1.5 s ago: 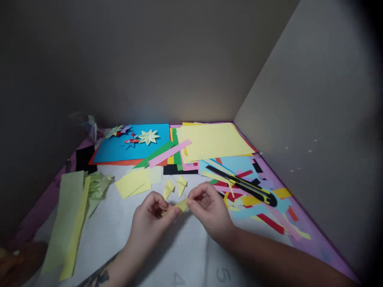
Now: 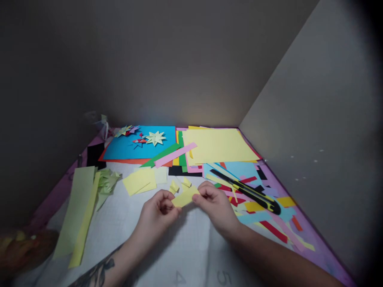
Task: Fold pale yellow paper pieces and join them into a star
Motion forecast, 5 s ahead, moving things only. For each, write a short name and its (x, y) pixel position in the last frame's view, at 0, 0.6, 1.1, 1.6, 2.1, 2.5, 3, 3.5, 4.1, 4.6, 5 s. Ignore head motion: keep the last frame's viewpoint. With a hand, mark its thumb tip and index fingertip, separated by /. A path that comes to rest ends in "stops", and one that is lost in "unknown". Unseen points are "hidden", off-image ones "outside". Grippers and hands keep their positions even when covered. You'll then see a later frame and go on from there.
pale yellow origami paper piece: (185, 198) (181, 202) (181, 203) (180, 203) (180, 208) (182, 209) (183, 210) (185, 207) (185, 210) (186, 213) (185, 207)
left hand: (180, 209)/(173, 202) (182, 208)/(177, 198) (181, 209)/(178, 201) (181, 209)/(179, 207) (182, 208)/(182, 212) (183, 209)/(183, 214) (183, 211)/(181, 222) (184, 207)/(182, 219) (185, 207)/(184, 222) (187, 212)/(186, 226) (183, 206)/(182, 219)
right hand: (194, 195)/(202, 203) (191, 201)/(195, 200) (192, 203)/(196, 201) (190, 204)/(195, 207) (190, 207)/(195, 212) (191, 206)/(196, 211) (190, 204)/(196, 205) (191, 205)/(192, 201) (191, 209)/(187, 198) (193, 216)/(183, 200) (188, 218)/(184, 199)

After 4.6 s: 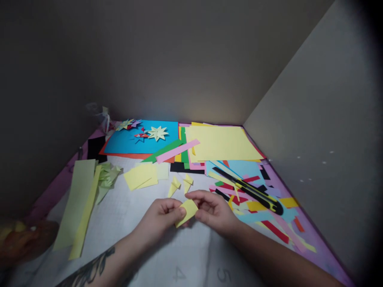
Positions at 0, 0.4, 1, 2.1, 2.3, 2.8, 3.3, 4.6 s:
left hand: (189, 209)/(187, 222) (185, 202)/(184, 216) (185, 206)/(184, 217) (181, 210)/(179, 193) (175, 207)/(176, 197) (178, 217)/(184, 208) (182, 230)/(191, 224) (183, 233)/(194, 224)
right hand: (196, 214)/(185, 196) (190, 215)/(186, 196) (189, 201)/(199, 214) (193, 206)/(187, 210) (190, 213)/(186, 215) (197, 214)/(195, 219) (201, 213)/(197, 219) (195, 206)/(194, 210)

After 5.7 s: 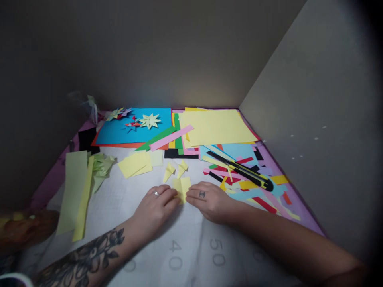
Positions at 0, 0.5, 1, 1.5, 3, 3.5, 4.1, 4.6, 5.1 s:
left hand: (174, 203)/(180, 200) (177, 197)/(176, 202) (176, 193)/(174, 199) (169, 187)/(173, 185) (180, 198)/(174, 199) (178, 194)/(171, 195) (174, 211)/(184, 204) (178, 210)/(185, 207) (178, 208)/(185, 205)
right hand: (193, 200)/(184, 201) (190, 209)/(184, 206) (189, 209)/(181, 205) (181, 215)/(173, 198) (189, 195)/(187, 183) (190, 198)/(183, 197) (189, 194)/(188, 196) (188, 188)/(188, 193) (189, 188)/(189, 191)

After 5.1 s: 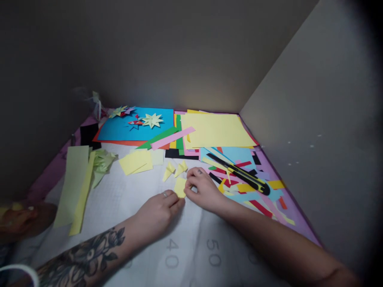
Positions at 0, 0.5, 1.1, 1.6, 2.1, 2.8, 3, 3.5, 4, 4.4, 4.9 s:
left hand: (177, 207)/(184, 204) (178, 208)/(182, 206) (176, 212)/(182, 213) (166, 200)/(176, 197) (173, 204)/(179, 205) (174, 196)/(174, 201) (173, 192)/(172, 199) (172, 192)/(171, 198) (171, 192)/(172, 198) (172, 192)/(172, 197) (174, 195)/(174, 199)
right hand: (188, 188)/(188, 191) (191, 184)/(192, 183) (193, 200)/(184, 202) (194, 200)/(183, 200) (192, 202)/(181, 201) (193, 203)/(178, 205) (192, 205)/(180, 206) (191, 205)/(178, 206) (189, 207)/(181, 208) (191, 210)/(179, 206) (192, 209)/(178, 205)

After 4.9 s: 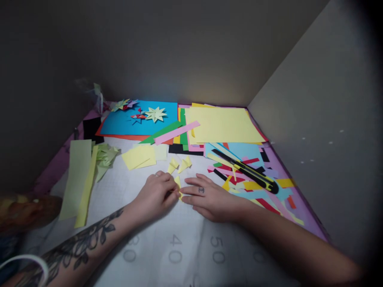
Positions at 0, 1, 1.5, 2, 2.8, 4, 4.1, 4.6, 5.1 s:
pale yellow origami paper piece: (178, 185) (179, 185) (176, 188) (175, 188) (178, 192) (171, 136) (170, 141) (179, 145) (178, 148)
left hand: (178, 191)/(177, 195) (174, 189)/(175, 190) (167, 183)/(169, 186) (165, 183)/(172, 184) (172, 193)/(174, 185) (175, 147)/(171, 157) (174, 150)/(170, 158) (178, 154)/(174, 162) (175, 155)/(170, 163)
right hand: (196, 205)/(181, 201) (195, 206)/(183, 206) (197, 208)/(185, 214) (199, 211)/(189, 215) (205, 197)/(196, 204) (177, 150)/(183, 160) (175, 153)/(182, 161) (177, 158)/(186, 163) (177, 161)/(186, 166)

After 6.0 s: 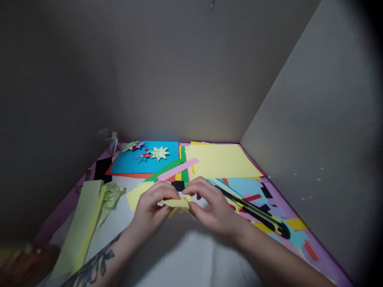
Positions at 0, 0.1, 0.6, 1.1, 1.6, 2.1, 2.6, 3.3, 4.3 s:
pale yellow origami paper piece: (178, 203) (179, 214) (180, 225) (179, 231) (179, 210) (177, 189) (178, 186) (170, 186) (162, 181)
left hand: (178, 200)/(179, 202) (177, 205)/(181, 206) (183, 216)/(184, 215) (186, 221)/(186, 220) (180, 210)/(181, 212) (183, 198)/(182, 201) (182, 194)/(179, 194) (182, 193)/(181, 199) (176, 191)/(177, 194)
right hand: (188, 202)/(183, 201) (189, 207)/(183, 206) (187, 220)/(186, 222) (187, 224)/(187, 224) (190, 214)/(193, 219) (186, 200)/(188, 202) (185, 196)/(188, 194) (187, 198)/(188, 206) (189, 198)/(188, 202)

